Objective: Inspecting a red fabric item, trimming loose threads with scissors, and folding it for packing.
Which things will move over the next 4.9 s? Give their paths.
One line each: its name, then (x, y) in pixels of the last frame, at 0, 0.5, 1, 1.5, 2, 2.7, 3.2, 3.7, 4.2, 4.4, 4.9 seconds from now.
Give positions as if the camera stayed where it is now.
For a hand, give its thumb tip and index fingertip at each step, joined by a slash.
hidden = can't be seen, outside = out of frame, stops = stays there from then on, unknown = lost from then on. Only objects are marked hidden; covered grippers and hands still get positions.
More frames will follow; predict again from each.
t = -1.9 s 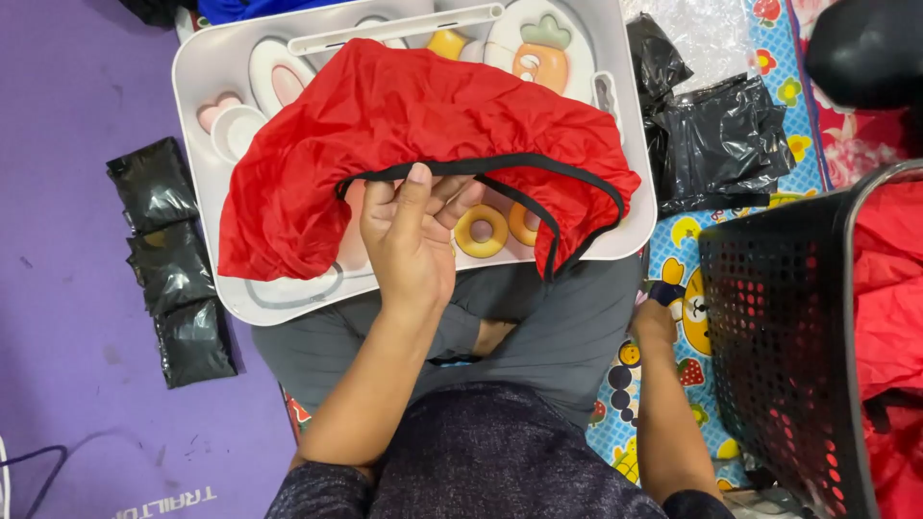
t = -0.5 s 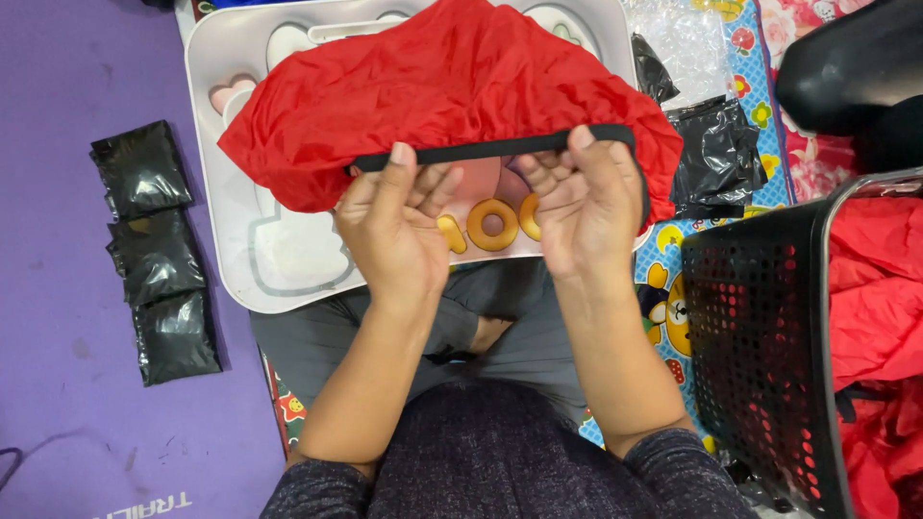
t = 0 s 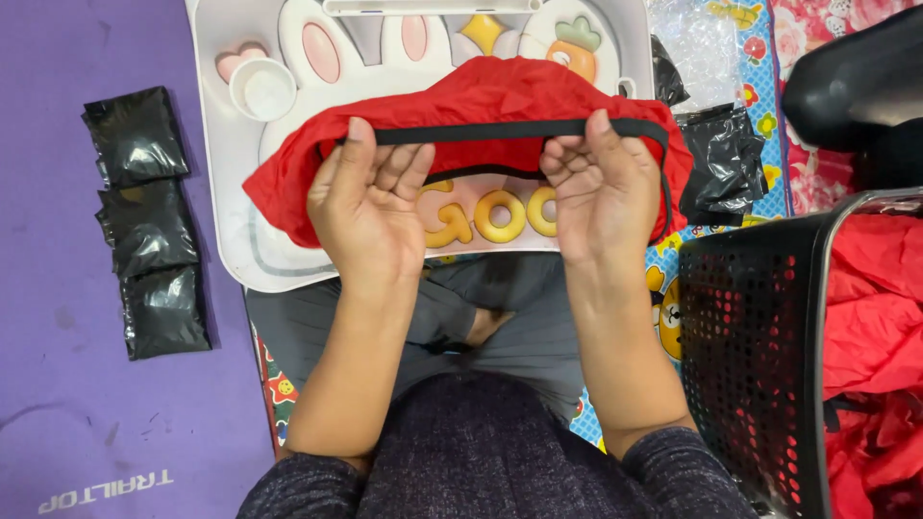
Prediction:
red fabric cover with black elastic trim: (464, 110) (452, 77) (444, 88) (454, 89) (392, 79) (403, 104) (422, 102) (445, 91) (486, 72) (475, 41) (509, 79)
left hand: (350, 129)/(367, 145) (418, 120)/(410, 127) (375, 141)/(363, 138) (410, 142)/(387, 131) (214, 102)/(140, 50) (332, 147)/(339, 136) (418, 177)/(407, 143) (377, 131)/(394, 137) (450, 129)/(444, 111) (369, 91)/(357, 71) (422, 128)/(396, 96)
right hand: (609, 118)/(605, 150) (590, 125)/(564, 155) (554, 121)/(556, 140) (542, 123)/(540, 135) (632, 20)/(608, 1) (567, 140)/(578, 149) (600, 128)/(588, 117) (620, 121)/(613, 109) (563, 135)/(552, 129) (615, 105)/(589, 103) (645, 118)/(621, 137)

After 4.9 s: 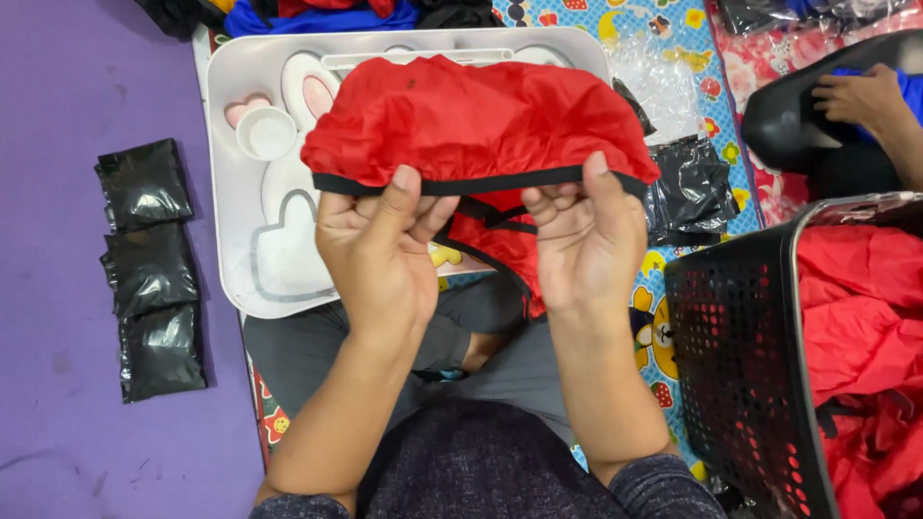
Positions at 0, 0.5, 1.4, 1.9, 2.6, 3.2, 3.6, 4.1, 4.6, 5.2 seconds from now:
red fabric cover with black elastic trim: (479, 133) (459, 153) (480, 156) (469, 138) (459, 157) (468, 155) stops
left hand: (402, 179)/(377, 151) (337, 188)/(331, 171) (408, 208)/(417, 187) (320, 151)/(328, 120) (396, 191)/(405, 190) (429, 206)/(432, 193) (433, 210)/(435, 211) (422, 202)/(432, 204) (439, 193)/(450, 194) (459, 203)/(462, 198)
right hand: (604, 162)/(584, 179) (593, 186)/(583, 196) (507, 211)/(494, 195) (603, 144)/(588, 163) (574, 176)/(551, 182) (607, 175)/(573, 174) (550, 201)/(542, 191) (577, 198)/(564, 205) (608, 276)/(578, 285) (523, 215)/(525, 209)

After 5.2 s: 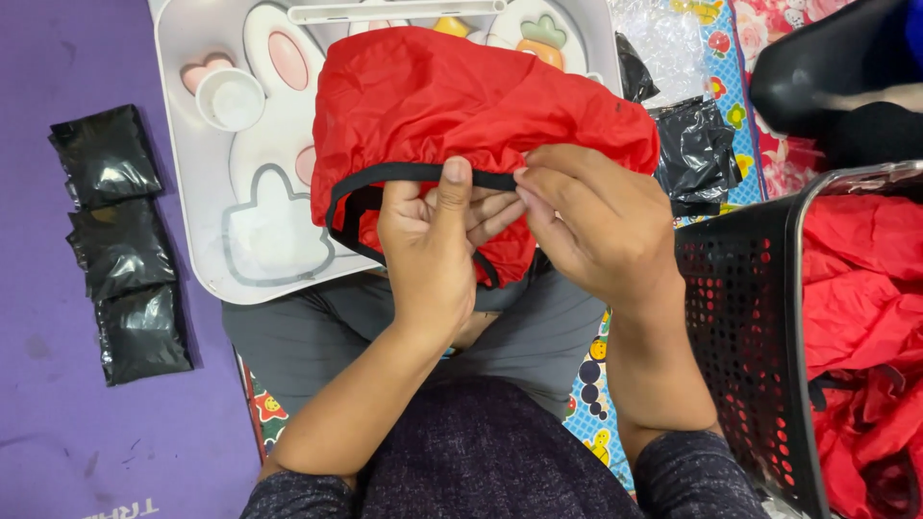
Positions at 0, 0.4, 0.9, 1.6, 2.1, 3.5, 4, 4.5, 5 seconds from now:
left hand: (455, 172)/(459, 166) (494, 189)/(464, 159) (485, 190)/(454, 160) (468, 182)/(444, 150) (436, 167)/(439, 170) (447, 164)/(454, 190) (460, 163)/(478, 177) (476, 171)/(484, 195) (474, 181)/(486, 179)
right hand: (526, 184)/(528, 178) (530, 170)/(535, 158) (528, 171)/(529, 162) (652, 205)/(623, 216) (583, 167)/(586, 196) (585, 172)/(579, 195) (575, 177)/(563, 194) (543, 249)/(545, 250) (532, 163)/(527, 177)

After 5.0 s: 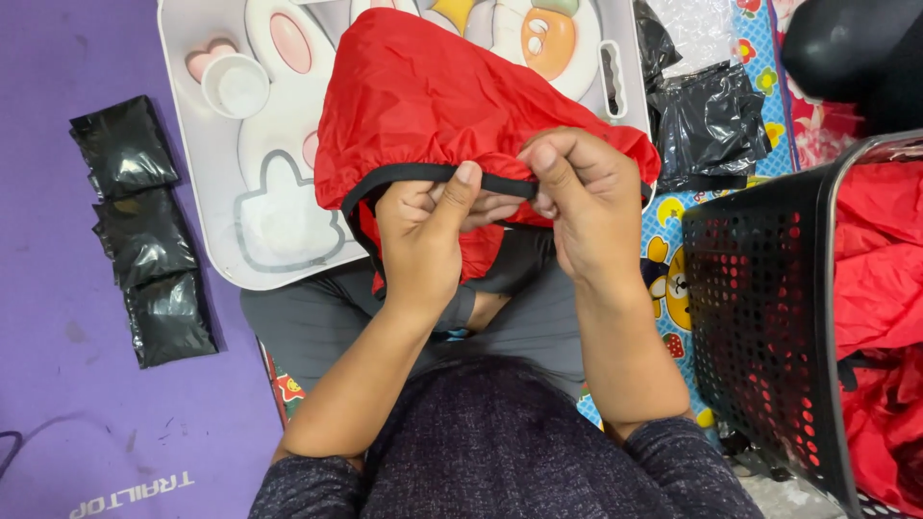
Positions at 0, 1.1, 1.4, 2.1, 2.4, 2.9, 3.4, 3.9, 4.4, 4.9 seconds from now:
red fabric cover with black elastic trim: (454, 118) (459, 127) (462, 126) (433, 97) (436, 113) (431, 126) (421, 129) (438, 125) (477, 130) (481, 130)
left hand: (472, 171)/(485, 168) (456, 169)/(486, 174) (460, 171)/(494, 180) (443, 122)/(451, 166) (470, 165)/(478, 184) (401, 181)/(429, 196) (386, 187)/(418, 202) (467, 185)/(477, 194) (367, 190)/(384, 221) (385, 192)/(403, 218)
right hand: (533, 149)/(528, 164) (570, 212)/(529, 250) (530, 175)/(527, 174) (594, 171)/(595, 178) (537, 178)/(538, 193) (591, 175)/(598, 203) (600, 175)/(600, 203) (514, 190)/(512, 189) (595, 176)/(600, 192) (603, 174)/(612, 199)

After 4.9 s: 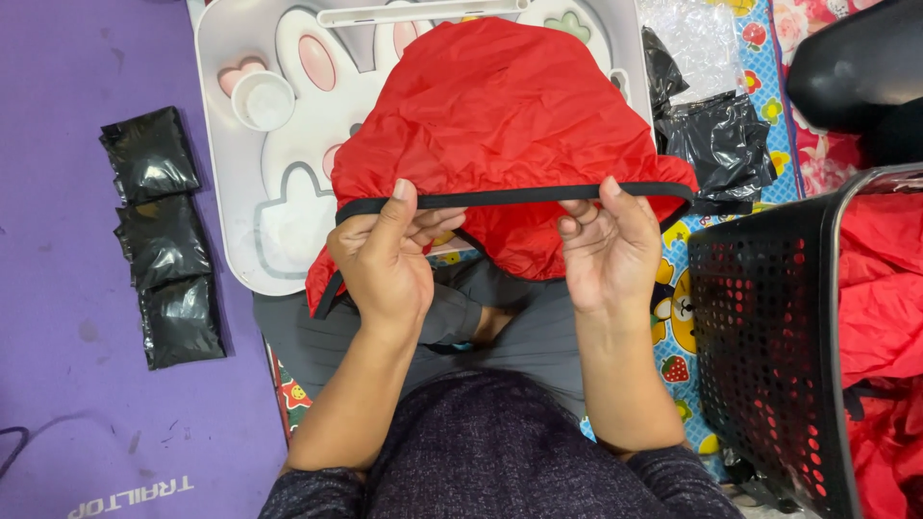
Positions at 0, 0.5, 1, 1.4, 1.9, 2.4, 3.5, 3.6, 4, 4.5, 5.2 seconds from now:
left hand: (399, 198)/(415, 223) (437, 198)/(455, 211) (439, 208)/(455, 238) (450, 203)/(471, 216) (466, 203)/(472, 201) (482, 212)/(470, 198) (493, 199)/(482, 188) (485, 197)/(474, 185) (488, 190)/(474, 175) (456, 179)/(445, 160) (462, 186)/(440, 151)
right hand: (611, 187)/(619, 211) (587, 172)/(590, 195) (533, 199)/(541, 217) (535, 195)/(540, 219) (516, 214)/(524, 193) (511, 188)/(513, 192) (519, 172)/(521, 175) (529, 174)/(531, 177) (523, 177)/(524, 179) (664, 327)/(681, 321) (627, 318)/(626, 320)

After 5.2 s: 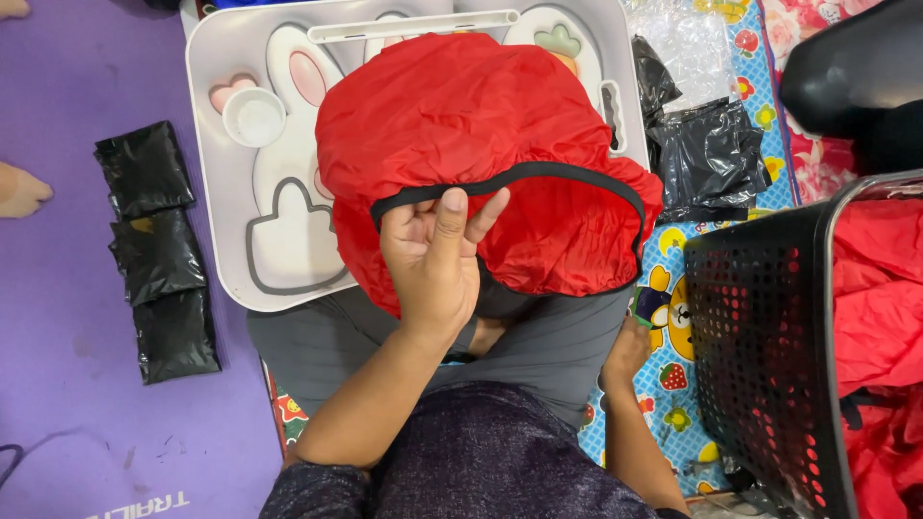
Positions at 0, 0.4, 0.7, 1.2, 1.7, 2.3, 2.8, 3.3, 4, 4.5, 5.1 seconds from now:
red fabric cover with black elastic trim: (476, 151) (480, 149) (472, 148) (461, 155) (454, 159) (454, 158) (453, 159) (457, 161) (455, 165) stops
pink-handled scissors: hidden (672, 300) (781, 318) (583, 266) (572, 252) (580, 243) (599, 254) (564, 262) (582, 268) (559, 264) (587, 264)
left hand: (456, 198)/(434, 163) (463, 201)/(442, 168) (458, 204)/(453, 191) (462, 219)/(449, 187) (451, 223)/(440, 200) (447, 219)/(437, 207) (454, 217)/(437, 186) (468, 224)/(442, 188) (462, 215)/(445, 188) (469, 218)/(454, 200) (456, 213)/(444, 193)
right hand: (623, 322)/(622, 323) (643, 326)/(653, 317) (706, 336)/(742, 334) (569, 293)/(599, 289) (600, 287)/(601, 269) (624, 265)/(618, 259) (609, 294)/(613, 283) (584, 304)/(581, 293) (559, 303)/(585, 295) (579, 302)/(579, 295) (583, 302)/(590, 293)

